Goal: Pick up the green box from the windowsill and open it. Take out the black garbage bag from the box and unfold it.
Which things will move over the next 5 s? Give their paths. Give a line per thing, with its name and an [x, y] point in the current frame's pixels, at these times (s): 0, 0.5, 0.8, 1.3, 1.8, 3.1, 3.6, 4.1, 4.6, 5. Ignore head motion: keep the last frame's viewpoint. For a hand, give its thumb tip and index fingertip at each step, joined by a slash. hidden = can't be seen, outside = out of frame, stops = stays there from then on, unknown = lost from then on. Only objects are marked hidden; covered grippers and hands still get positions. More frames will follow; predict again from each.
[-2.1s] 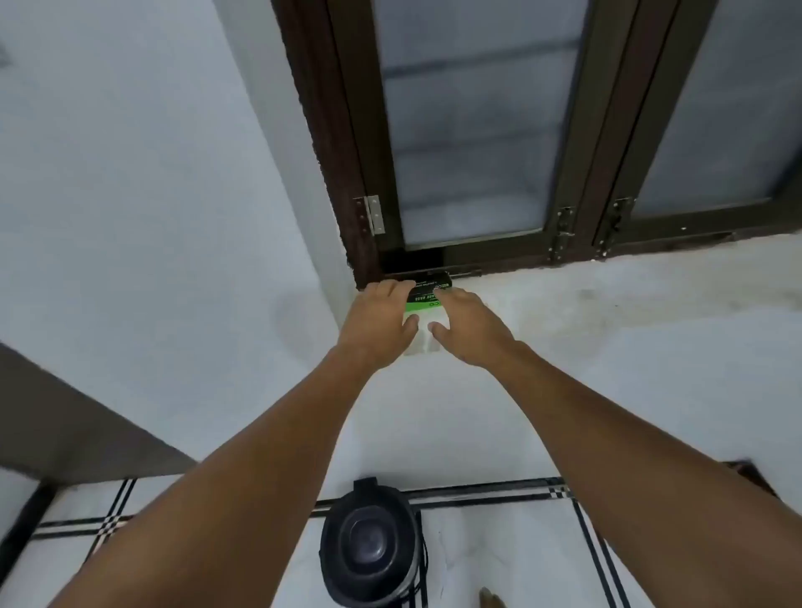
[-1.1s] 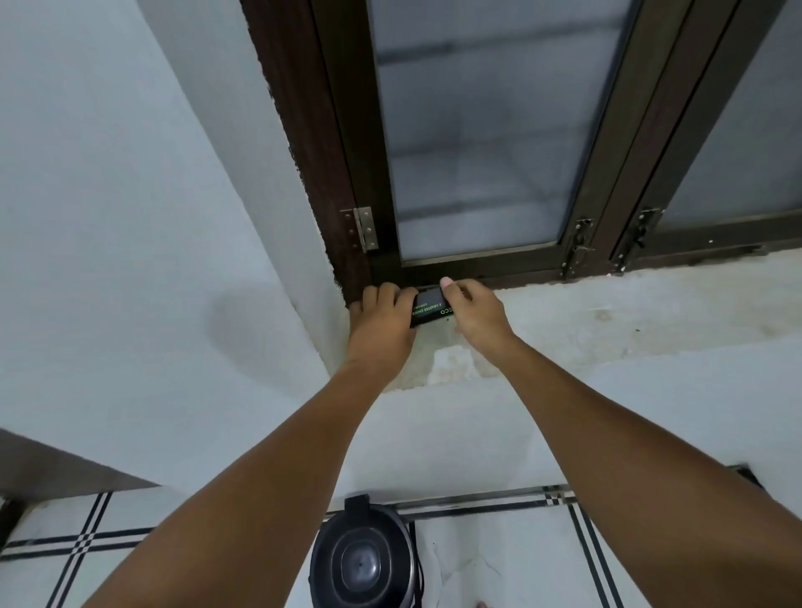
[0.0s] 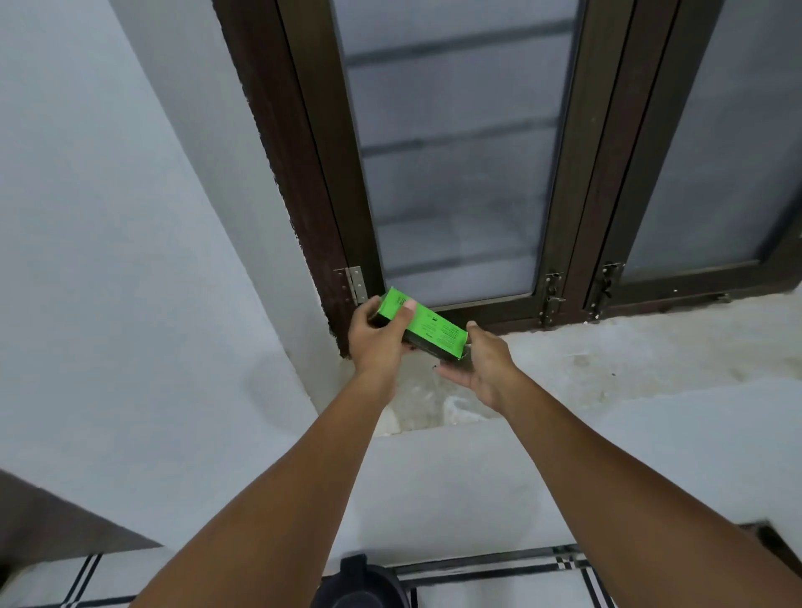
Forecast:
green and black box: [421, 326] [394, 313] [390, 319] [389, 336] [399, 346] [394, 356] stops
roll of black garbage bags: hidden [445, 325] [442, 332] [445, 342] [461, 349] [400, 343] [399, 346] [387, 355] [389, 355] [375, 359]
black garbage bag: hidden hidden hidden hidden hidden [446, 323] [448, 348] [442, 335] [443, 335] [438, 341]
left hand: [409, 303]/[386, 299] [367, 293]/[359, 308] [366, 306]/[365, 318] [367, 326]/[368, 345] [375, 338]/[371, 356] [421, 317]/[422, 331] [414, 321]/[422, 334] [417, 319]/[393, 323] [412, 334]/[397, 327] [397, 342]/[371, 318]
right hand: [466, 324]/[458, 335] [444, 313]/[444, 317] [441, 332]/[449, 329] [440, 362]/[445, 346] [475, 373]/[473, 343] [455, 325]/[442, 309] [427, 343]/[435, 342] [452, 315]/[445, 317] [439, 322]/[435, 325] [452, 330]/[443, 317]

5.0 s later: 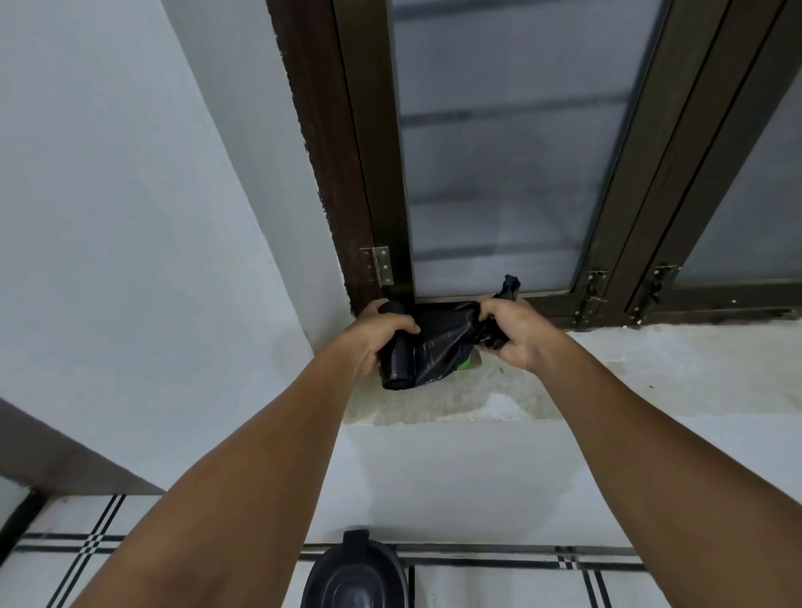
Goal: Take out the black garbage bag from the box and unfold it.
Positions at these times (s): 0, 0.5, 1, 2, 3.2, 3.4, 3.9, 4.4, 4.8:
roll of black garbage bags: [396, 346] [410, 345] [412, 348] [419, 338] [431, 307] [446, 327] [420, 316] [431, 326] [419, 333]
black garbage bag: [464, 333] [464, 339] [471, 331] [475, 341] [482, 306] [492, 310] [467, 338] [470, 326] [470, 352]
left hand: [421, 331]/[395, 302] [430, 322]/[413, 297] [436, 335]/[392, 294] [427, 313]/[408, 286] [443, 284]/[441, 307] [428, 286]/[427, 307] [417, 269]/[408, 287] [422, 274]/[440, 295] [415, 279]/[433, 302]
right hand: [481, 324]/[472, 309] [447, 326]/[452, 327] [480, 318]/[477, 312] [454, 327]/[450, 319] [471, 303]/[469, 308] [483, 308]/[481, 309] [447, 295]/[444, 320] [456, 301]/[451, 308] [428, 312]/[441, 346]

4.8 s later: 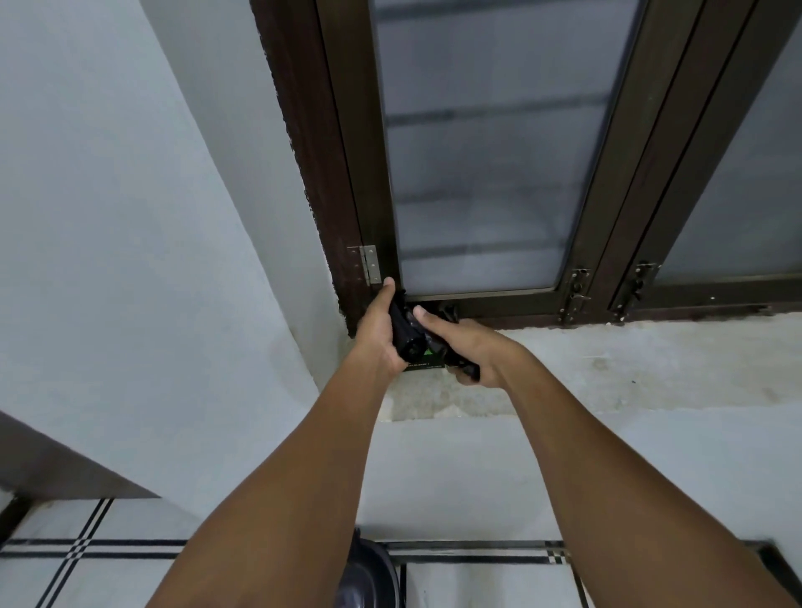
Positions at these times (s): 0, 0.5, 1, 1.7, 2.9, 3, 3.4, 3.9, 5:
green and black box: [416, 356] [416, 356] [416, 356] [416, 356] [416, 356] [416, 356] [413, 351] [427, 333] [419, 315]
roll of black garbage bags: [406, 331] [411, 323] [415, 339] [425, 345] [449, 326] [452, 323] [475, 334] [463, 326] hidden
black garbage bag: [455, 349] [455, 326] [473, 320] [494, 349] [540, 354] stops
left hand: [401, 277]/[420, 301] [388, 275]/[429, 289] [415, 282]/[400, 309] [425, 304]/[423, 317] [429, 299]/[423, 309] [420, 307]/[416, 309] [398, 366]/[398, 339] [428, 356]/[420, 323] [421, 343]/[403, 321]
right hand: [414, 310]/[427, 344] [447, 285]/[458, 309] [454, 279]/[463, 313] [494, 332]/[533, 303] [456, 312]/[461, 315] [466, 310]/[471, 313] [477, 322]/[487, 320] [463, 315]/[464, 311] [464, 303]/[472, 296]

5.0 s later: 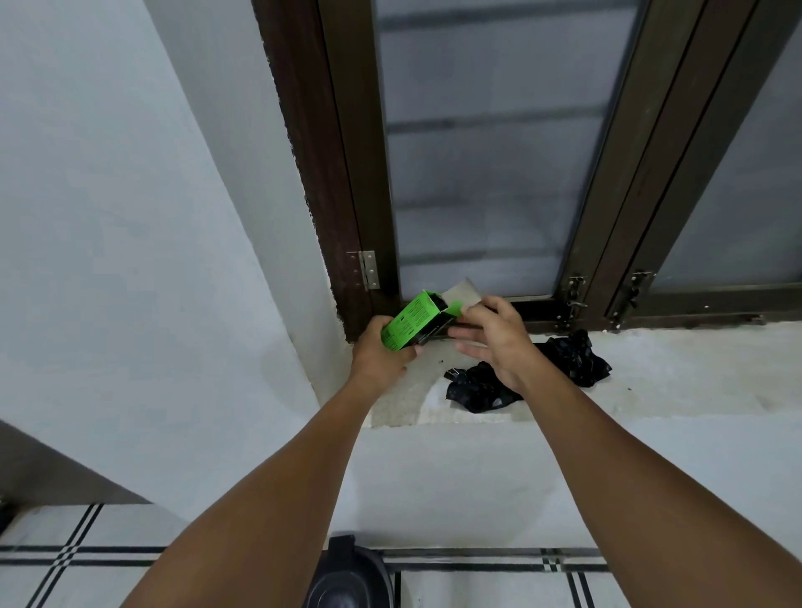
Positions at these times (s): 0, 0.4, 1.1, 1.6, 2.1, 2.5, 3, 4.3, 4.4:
green and black box: [417, 321] [421, 321] [416, 321] [415, 322] [415, 322] [416, 325] [414, 342] [408, 355] [408, 355]
black garbage bag: [535, 371] [535, 371] [535, 371] [535, 371] [535, 371] [535, 371] [535, 371] [546, 472] [473, 578]
left hand: [419, 349]/[401, 326] [423, 347]/[405, 325] [417, 344]/[399, 319] [421, 343]/[403, 325] [413, 346]/[395, 321] [417, 347]/[397, 323] [408, 362]/[399, 325] [453, 355]/[446, 357] [440, 379]/[422, 378]
right hand: [462, 309]/[470, 302] [449, 306]/[448, 294] [446, 302]/[443, 304] [441, 312]/[433, 298] [448, 314]/[449, 306] [453, 313]/[444, 313] [454, 342]/[441, 330] [476, 378]/[494, 398] [456, 382]/[470, 405]

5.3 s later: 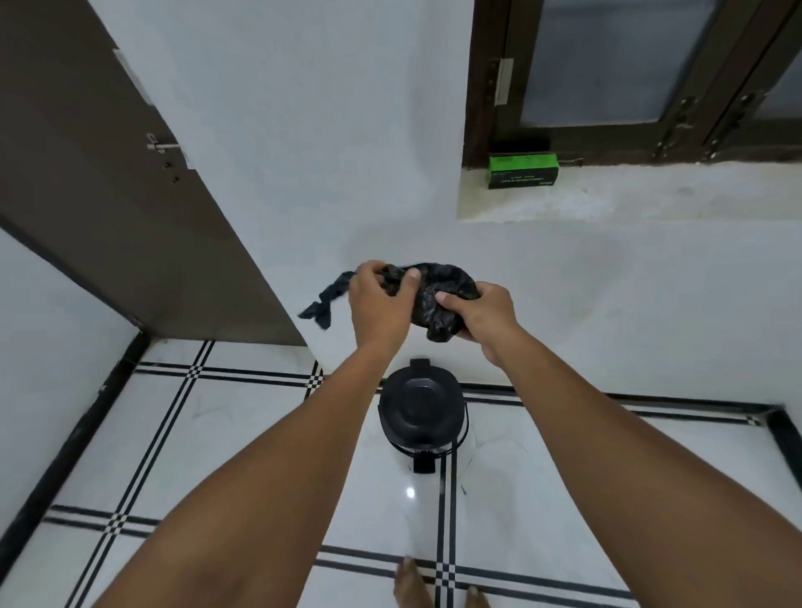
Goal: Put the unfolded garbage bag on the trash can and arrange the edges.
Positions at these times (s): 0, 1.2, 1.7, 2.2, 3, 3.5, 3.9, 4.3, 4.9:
black garbage bag: [420, 293] [424, 315] [408, 322] [406, 335] [415, 342] [419, 329] [411, 329] [411, 337] [402, 373]
left hand: [413, 267]/[389, 266] [394, 309]/[373, 271] [364, 305]/[366, 314] [364, 318]/[384, 309] [405, 312]/[408, 324] [359, 328]/[379, 311] [361, 300]/[368, 310] [337, 320]/[334, 318] [350, 374]/[362, 371]
right hand: [437, 296]/[448, 296] [436, 288]/[447, 292] [426, 290]/[441, 291] [417, 306]/[435, 301] [412, 309]/[434, 289] [479, 303]/[471, 302] [423, 296]/[441, 306] [478, 327]/[478, 335] [450, 379]/[440, 375]

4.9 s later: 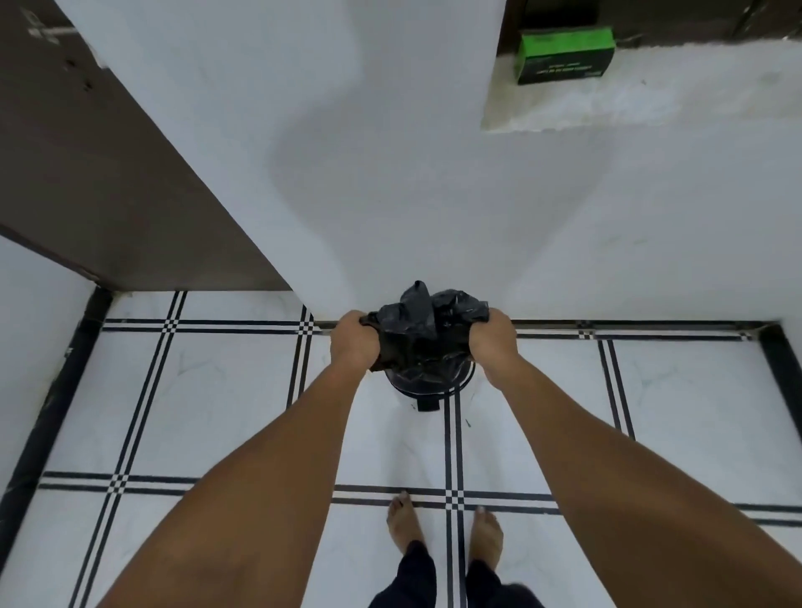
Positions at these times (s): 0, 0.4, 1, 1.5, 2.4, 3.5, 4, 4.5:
black garbage bag: [424, 331] [421, 335] [421, 359] [422, 342] [431, 348] [423, 375] [424, 372] [424, 369]
left hand: [359, 334]/[372, 328] [377, 338]/[395, 334] [411, 362]/[412, 371] [411, 372]/[409, 379] [393, 349]/[396, 340] [375, 380]/[375, 382] unknown
right hand: [477, 332]/[464, 328] [451, 328]/[439, 328] [441, 352]/[431, 355] [436, 355]/[426, 359] [469, 352]/[466, 343] [472, 375]/[475, 379] unknown

